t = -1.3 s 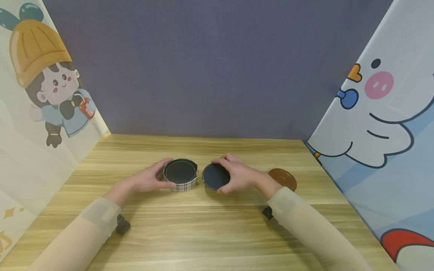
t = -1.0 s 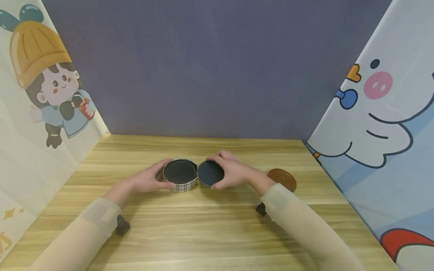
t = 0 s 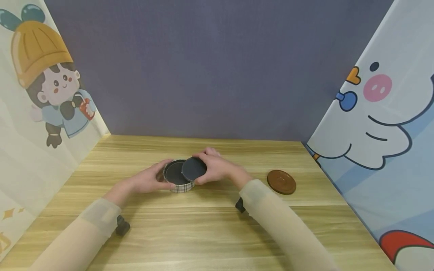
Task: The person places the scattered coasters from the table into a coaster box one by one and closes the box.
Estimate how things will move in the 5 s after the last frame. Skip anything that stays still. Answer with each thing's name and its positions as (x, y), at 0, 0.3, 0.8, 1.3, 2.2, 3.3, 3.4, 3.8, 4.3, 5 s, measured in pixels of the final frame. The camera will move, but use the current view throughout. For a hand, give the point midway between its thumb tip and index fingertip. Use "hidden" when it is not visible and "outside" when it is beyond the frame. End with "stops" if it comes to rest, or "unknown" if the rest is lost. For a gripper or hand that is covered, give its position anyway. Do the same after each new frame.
black round coaster: (194, 169) (189, 168) (182, 169) stops
right hand: (195, 169) (190, 169) (183, 171) (179, 172) (178, 172) (216, 181) (219, 182) (237, 184) (263, 179) (280, 181)

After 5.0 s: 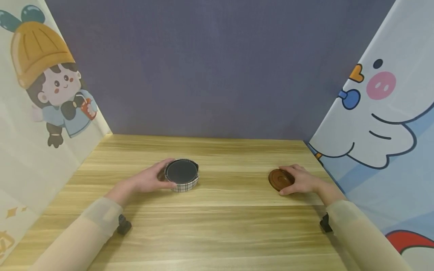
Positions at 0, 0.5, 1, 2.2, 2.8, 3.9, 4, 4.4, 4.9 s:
brown round coaster: (281, 180) (281, 180) (279, 178) (255, 178) (241, 177) (212, 169) (209, 168) (196, 166) (181, 168)
right hand: (282, 181) (282, 181) (280, 179) (256, 178) (242, 177) (214, 170) (211, 169) (197, 167) (182, 168)

